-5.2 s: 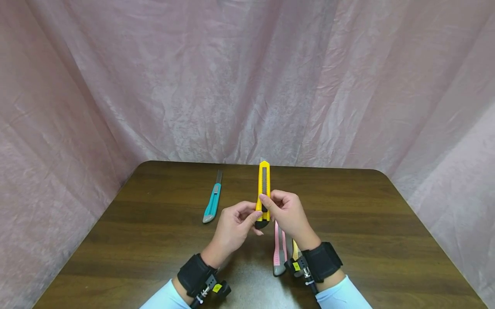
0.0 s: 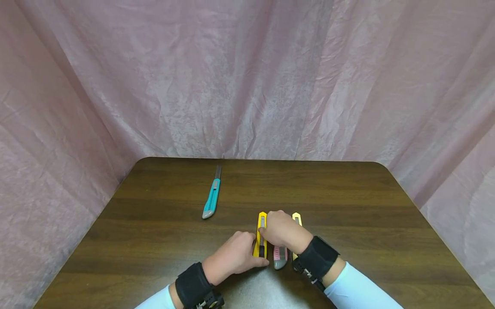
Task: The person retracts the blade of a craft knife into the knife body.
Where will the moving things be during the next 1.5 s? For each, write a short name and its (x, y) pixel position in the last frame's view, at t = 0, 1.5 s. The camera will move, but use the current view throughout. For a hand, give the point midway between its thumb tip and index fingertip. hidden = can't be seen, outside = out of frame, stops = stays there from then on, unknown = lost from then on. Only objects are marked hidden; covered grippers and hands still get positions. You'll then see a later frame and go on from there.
left hand: (261, 256) (221, 208)
right hand: (262, 232) (267, 216)

